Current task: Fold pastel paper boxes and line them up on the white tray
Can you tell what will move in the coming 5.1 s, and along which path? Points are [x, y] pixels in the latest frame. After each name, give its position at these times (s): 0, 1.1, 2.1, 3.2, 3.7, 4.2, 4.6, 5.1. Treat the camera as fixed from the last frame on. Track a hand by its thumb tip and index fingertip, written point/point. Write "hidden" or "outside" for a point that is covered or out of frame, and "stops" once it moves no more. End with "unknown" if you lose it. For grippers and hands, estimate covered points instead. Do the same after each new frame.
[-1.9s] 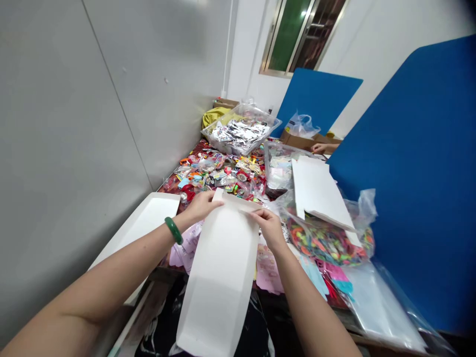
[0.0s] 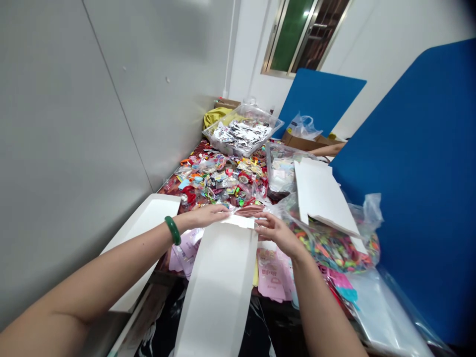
white cardboard tray: [217, 293] [215, 296] [216, 293] [145, 231] [125, 235] stops
white cardboard tray: [323, 195] [323, 195] [323, 195] [323, 195] [325, 192] [332, 188] [344, 173] [300, 235]
left hand: [232, 217]/[233, 215] [221, 223]/[224, 221] unknown
right hand: [255, 228]/[252, 218] [239, 229]/[235, 219] [226, 215]/[225, 212] [343, 195]/[346, 196] [338, 206]/[343, 210] unknown

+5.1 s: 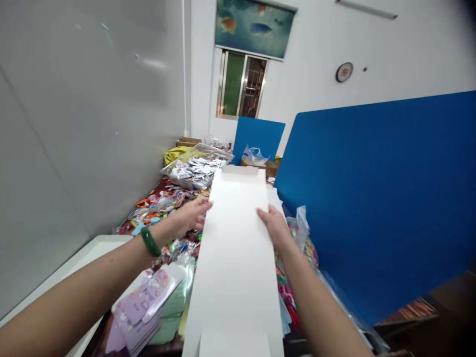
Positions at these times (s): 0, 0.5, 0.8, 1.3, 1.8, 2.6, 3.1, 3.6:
white cardboard tray: [236, 263] [180, 347] outside [184, 351] [183, 349] outside outside outside
left hand: [213, 207]/[215, 205] [182, 239]/[181, 236] [180, 242]/[179, 239] [174, 257]/[174, 257] [181, 249]/[180, 245] [181, 254]/[182, 260] [184, 263]/[182, 266] [183, 258]/[181, 266]
right hand: [258, 211]/[257, 206] [213, 244]/[218, 242] [204, 253]/[207, 254] [215, 249]/[218, 251] [211, 252]/[217, 247] [208, 262]/[204, 263] [199, 261]/[193, 255] [205, 258]/[201, 254]

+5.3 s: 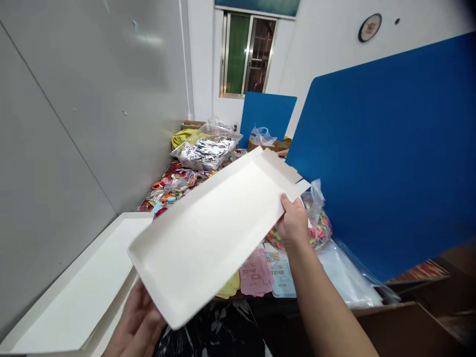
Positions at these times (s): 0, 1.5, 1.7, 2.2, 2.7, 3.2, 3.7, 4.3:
white cardboard tray: [216, 236] [201, 298] [202, 299] [201, 295] [200, 299] [201, 307] stops
right hand: [281, 193]/[285, 193] [219, 223]/[222, 227] [219, 222]/[223, 226] [218, 222]/[224, 219] [215, 226]/[221, 228] [217, 232]/[209, 231] [216, 229]/[211, 227] [204, 229]/[203, 228]

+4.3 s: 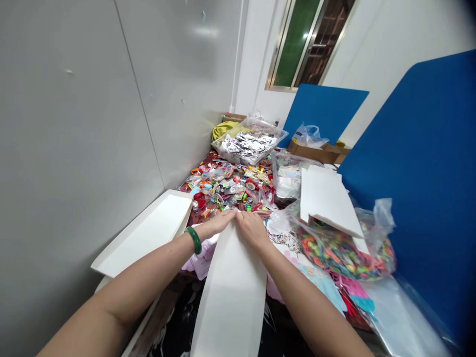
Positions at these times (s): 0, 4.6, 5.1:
white cardboard tray: [232, 292] [143, 231] [143, 231]
white cardboard tray: [328, 199] hidden [247, 239]
right hand: [239, 221]/[237, 219] [221, 286]/[218, 267] [270, 200]/[270, 193]

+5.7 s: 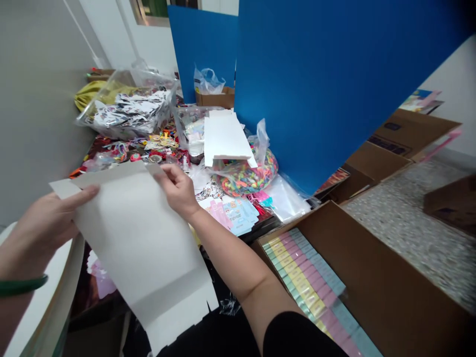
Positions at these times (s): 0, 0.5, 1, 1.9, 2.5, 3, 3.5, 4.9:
white cardboard tray: [145, 248] [146, 257] [148, 268] [147, 270] [158, 273] [157, 276] [143, 282] [157, 265]
left hand: [103, 193]/[103, 187] [106, 191]/[110, 191] [99, 205]/[107, 204] [114, 200]/[114, 206] [131, 199]/[134, 203] [129, 192]/[140, 197] [110, 183]/[131, 184] [114, 192]/[125, 195]
right hand: [153, 175]/[150, 169] [153, 186]/[148, 185] [155, 184]/[165, 188] [157, 191]/[163, 193] [161, 192]/[160, 193] [152, 194]/[157, 193] [120, 201]/[122, 192] [165, 179]/[173, 179]

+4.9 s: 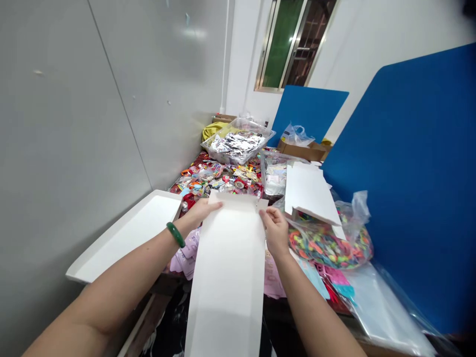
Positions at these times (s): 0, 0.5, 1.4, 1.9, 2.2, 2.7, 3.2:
white cardboard tray: [229, 278] [229, 281] [229, 283] [230, 286] [229, 281] [228, 285] [224, 290]
left hand: [226, 203]/[224, 206] [222, 207]/[221, 210] [216, 212]/[218, 214] [219, 214]/[219, 214] [222, 207]/[219, 203] [225, 213]/[220, 213] [225, 221]/[223, 219]
right hand: [262, 211]/[264, 213] [253, 213]/[255, 216] [255, 212]/[260, 217] [252, 213]/[257, 219] [249, 211]/[255, 214] [247, 213]/[253, 216] [238, 222]/[237, 217]

